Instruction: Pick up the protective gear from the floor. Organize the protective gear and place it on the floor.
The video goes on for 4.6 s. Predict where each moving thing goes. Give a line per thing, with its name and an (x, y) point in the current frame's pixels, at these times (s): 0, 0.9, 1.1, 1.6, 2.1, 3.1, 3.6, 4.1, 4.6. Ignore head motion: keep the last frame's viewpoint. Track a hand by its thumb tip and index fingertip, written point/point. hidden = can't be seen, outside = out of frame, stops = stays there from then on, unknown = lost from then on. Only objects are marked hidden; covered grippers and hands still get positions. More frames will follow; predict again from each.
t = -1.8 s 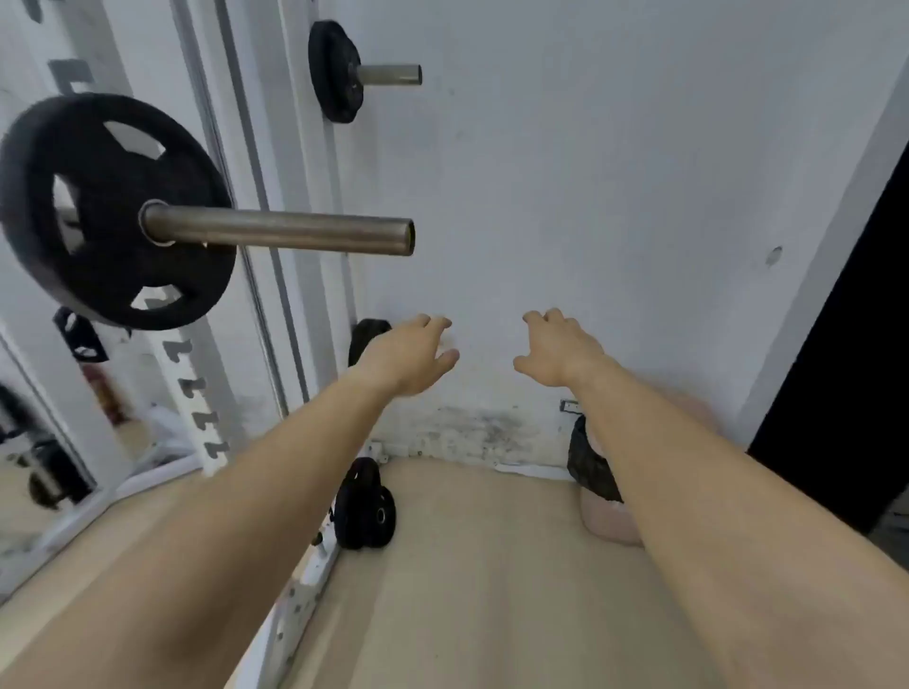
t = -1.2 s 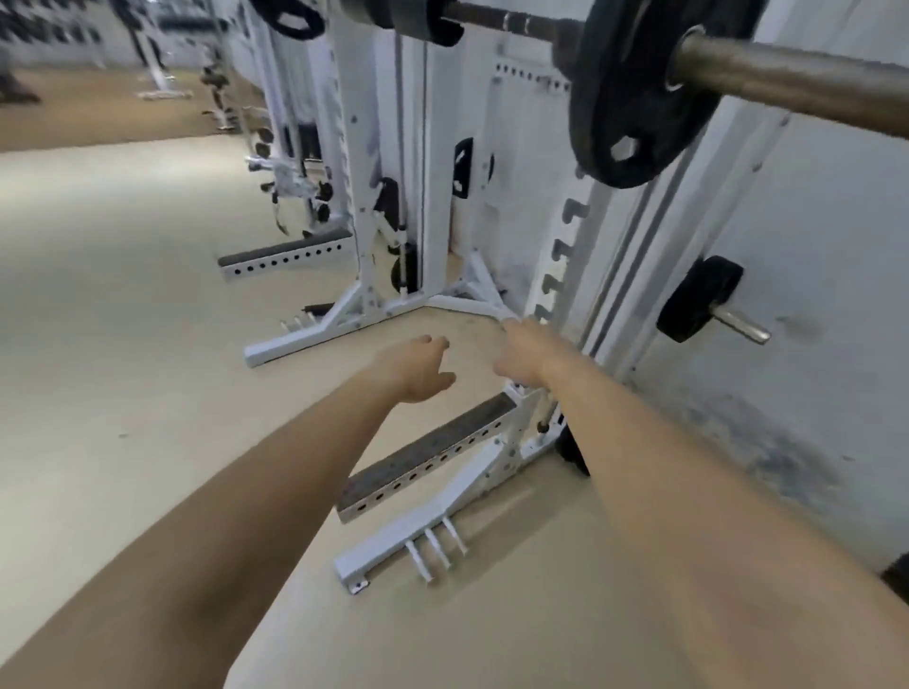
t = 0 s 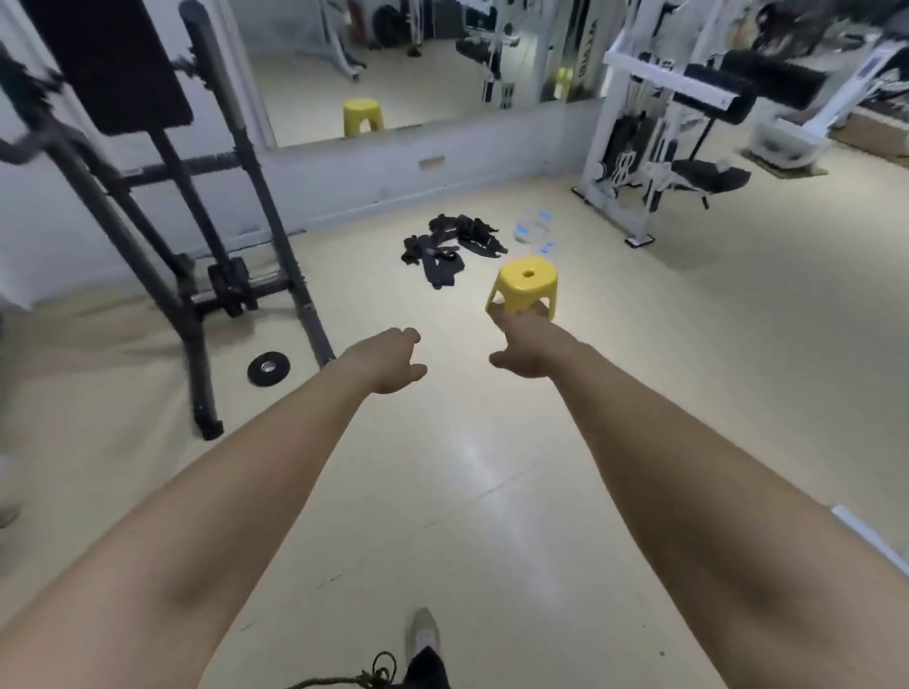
left hand: (421, 364)/(413, 334) (411, 149)/(409, 144) (407, 129)/(403, 128) (405, 89)/(402, 89) (420, 77)/(417, 79) (443, 124)/(437, 129) (444, 205)/(440, 208) (457, 199)/(450, 200) (460, 191)/(451, 190)
right hand: (496, 356)/(502, 320) (460, 152)/(463, 151) (446, 123)/(450, 126) (427, 86)/(431, 89) (444, 76)/(447, 79) (459, 116)/(458, 121) (453, 204)/(452, 207) (465, 194)/(466, 195) (467, 197)/(469, 197)

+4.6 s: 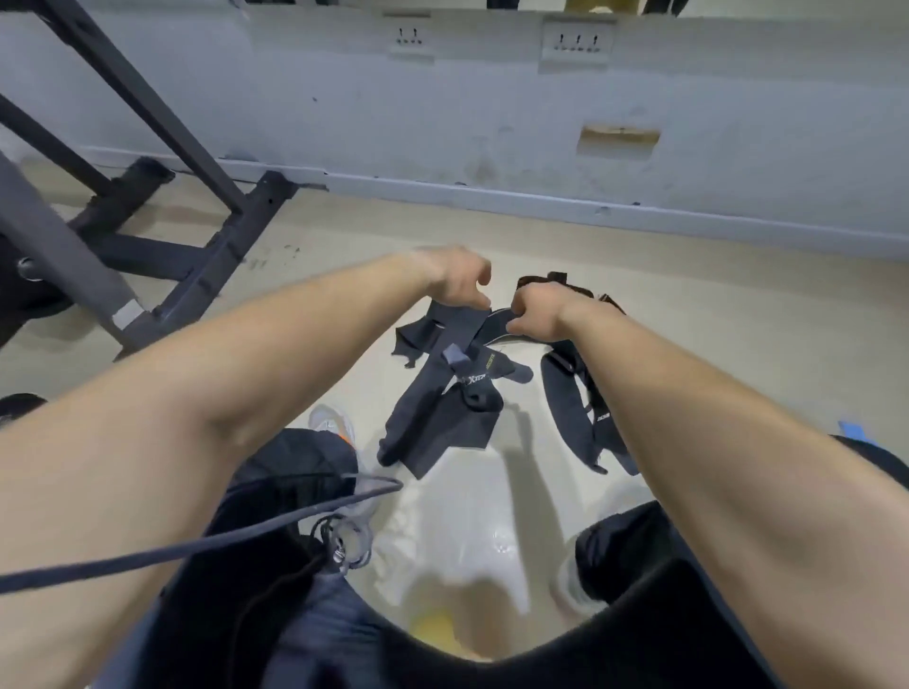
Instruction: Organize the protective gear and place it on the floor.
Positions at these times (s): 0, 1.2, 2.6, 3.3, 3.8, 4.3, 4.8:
black XTEP wrist wrap: (457, 391) (472, 392) (481, 401) (468, 355) (446, 354) (446, 354) (480, 363)
left hand: (490, 298)/(481, 275) (468, 394)/(457, 389) (483, 380)/(493, 374) (454, 323)/(462, 318) (399, 306)/(403, 301) (375, 309)/(377, 305) (451, 332)/(447, 329)
right hand: (510, 328)/(523, 330) (480, 389)/(487, 396) (510, 359)/(512, 362) (483, 326)/(474, 355) (490, 401)/(488, 399) (511, 384)/(515, 402) (513, 371)/(501, 365)

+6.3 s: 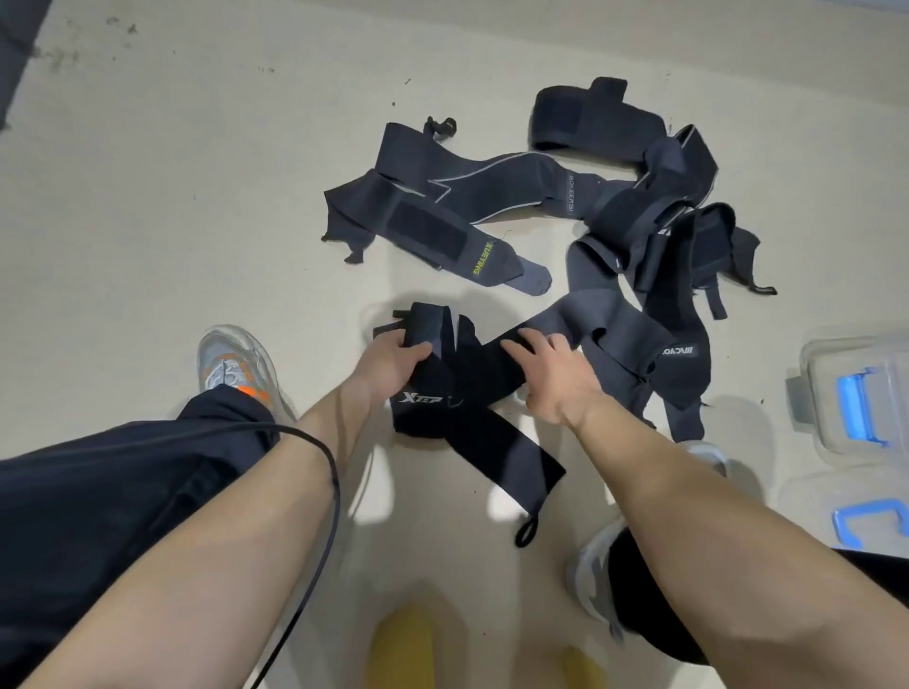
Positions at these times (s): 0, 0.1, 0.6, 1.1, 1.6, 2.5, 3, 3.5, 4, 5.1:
black XTEP wrist wrap: (454, 391) (451, 387) (457, 379) (471, 379) (466, 379) (447, 351) (423, 314) (564, 342) (545, 366) (557, 343)
black XUEYING wrist wrap with thumb loop: (398, 330) (398, 330) (398, 330) (398, 330) (398, 330) (398, 330) (398, 330) (442, 372) (436, 416) (425, 373)
black wrist wrap with yellow lettering: (604, 327) (604, 327) (552, 369) (550, 340) (583, 345) (564, 339) (598, 393) stops
left hand: (428, 346)/(429, 353) (424, 350)/(427, 359) (425, 329)/(429, 341) (466, 353)/(474, 360) (466, 328)/(486, 333) (404, 287)/(404, 317) (335, 241)/(376, 237) (416, 387)/(428, 356) (449, 406)/(479, 383) (415, 333)/(426, 349)
right hand: (535, 391)/(512, 339) (535, 402)/(502, 337) (539, 339)/(505, 324) (552, 296)/(522, 294) (554, 274)/(574, 299) (595, 311)/(607, 287) (449, 328)/(464, 344) (584, 301)/(570, 296) (579, 352)/(557, 351) (544, 305)/(554, 317)

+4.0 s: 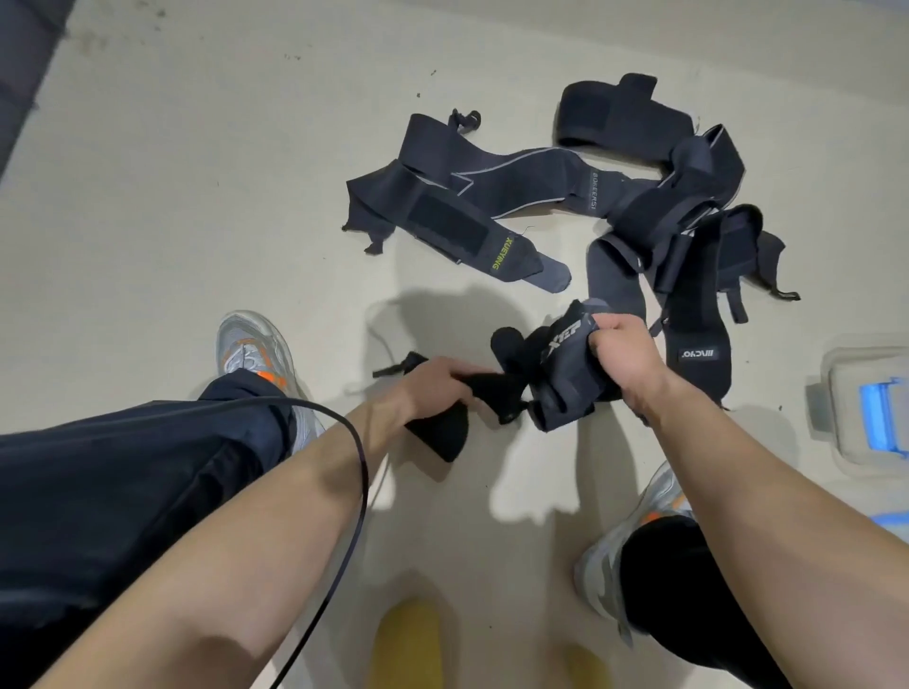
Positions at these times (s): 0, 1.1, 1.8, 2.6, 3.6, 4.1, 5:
black XTEP wrist wrap: (564, 362) (580, 340) (766, 95) outside (551, 316) (554, 304) (567, 300)
black XUEYING wrist wrap with thumb loop: (452, 409) (444, 363) (466, 181) (614, 99) (456, 389) stops
grey BOKEERSI wrap with white trim: (511, 180) (511, 180) (511, 180) (511, 180) (511, 180) (523, 175) (521, 199)
left hand: (465, 399)/(496, 378) (437, 324)/(446, 341) (464, 179)/outside (628, 90)/(609, 56) (437, 287)/(446, 298) (525, 212)/(496, 154) (538, 228)/(512, 186)
right hand: (599, 349)/(577, 348) (568, 301)/(577, 313) (803, 32)/outside outside (578, 299)/(572, 291) (584, 287)/(574, 280) (586, 288)/(583, 283)

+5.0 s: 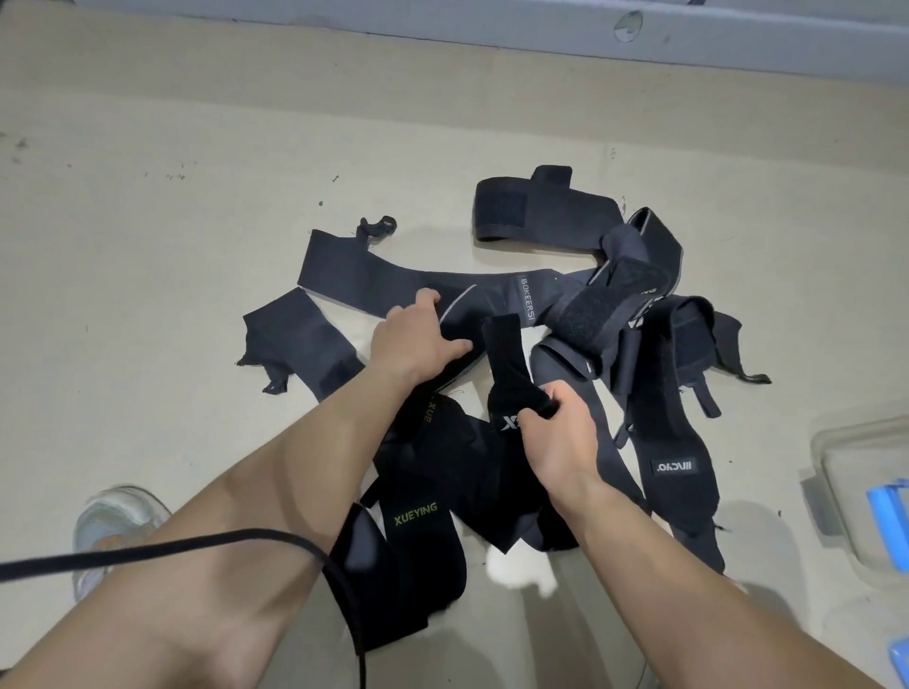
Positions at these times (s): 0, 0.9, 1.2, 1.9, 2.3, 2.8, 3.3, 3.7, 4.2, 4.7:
black XTEP wrist wrap: (511, 433) (507, 425) (492, 421) (478, 423) (577, 442) (545, 477) (517, 468) (525, 479) (481, 462) (516, 470)
black XUEYING wrist wrap with grey tab: (320, 355) (312, 353) (342, 367) (328, 338) (112, 436) (174, 549) (276, 511) stops
grey BOKEERSI wrap with white trim: (447, 305) (430, 346) (430, 346) (430, 346) (430, 346) (430, 346) (437, 342) (425, 344) (457, 351) (387, 309)
left hand: (469, 342)/(433, 295) (381, 385)/(404, 378) (318, 373)/(294, 374) (292, 284)/(320, 277) (154, 353)/(180, 324) (351, 435)/(358, 403) (472, 401)/(475, 413) (500, 385)/(491, 370) (443, 344)/(449, 341) (343, 279)/(365, 275)
right hand: (532, 415)/(527, 411) (525, 408)/(513, 386) (528, 411)/(519, 389) (499, 375)/(494, 362) (614, 415)/(590, 390) (563, 439)/(562, 452) (546, 408)/(555, 423) (559, 439)/(563, 446) (498, 427)/(489, 422) (563, 452)/(558, 446)

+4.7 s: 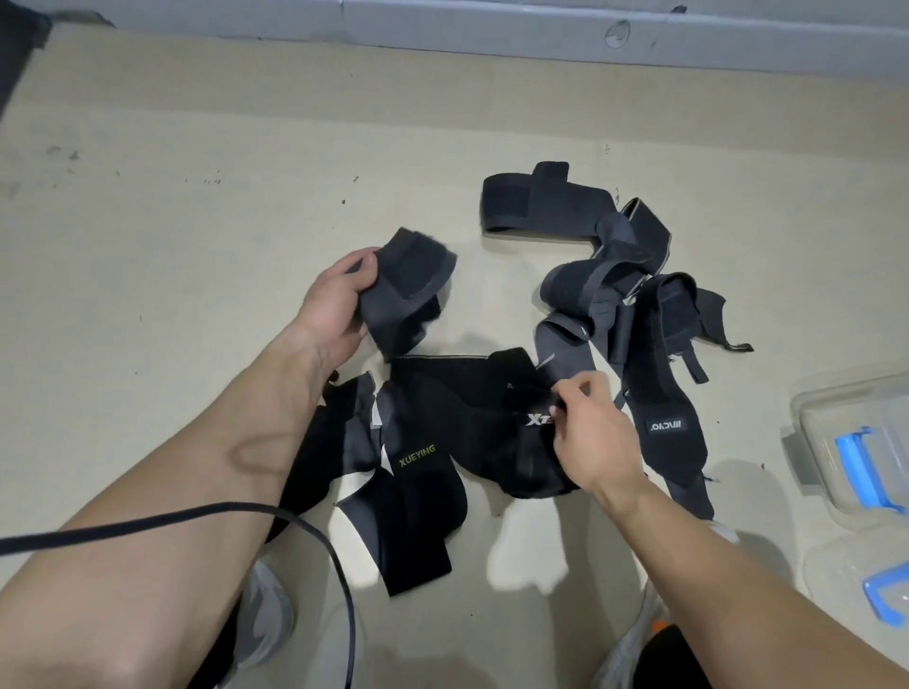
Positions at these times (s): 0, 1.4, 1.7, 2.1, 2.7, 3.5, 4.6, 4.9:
black XTEP wrist wrap: (525, 426) (522, 419) (553, 410) (631, 399) (579, 359) (576, 399) (474, 500) (509, 480)
grey BOKEERSI wrap with white trim: (408, 291) (412, 339) (398, 319) (405, 327) (405, 327) (405, 327) (405, 327) hidden
dark grey wrist wrap with pale edging: (604, 277) (604, 277) (604, 277) (627, 276) (598, 278) (501, 270) (455, 354) (435, 319)
left hand: (374, 262)/(393, 258) (408, 327)/(419, 311) (454, 333)/(442, 302) (612, 297)/(552, 249) (563, 294)/(559, 282) (441, 257)/(486, 271) (435, 300)/(465, 316) (413, 281)/(409, 263)
right hand: (566, 409)/(561, 405) (540, 395)/(562, 398) (576, 390)/(586, 392) (653, 386)/(685, 390) (602, 332)/(589, 304) (610, 379)/(589, 379) (488, 478)/(459, 489) (526, 449)/(489, 457)

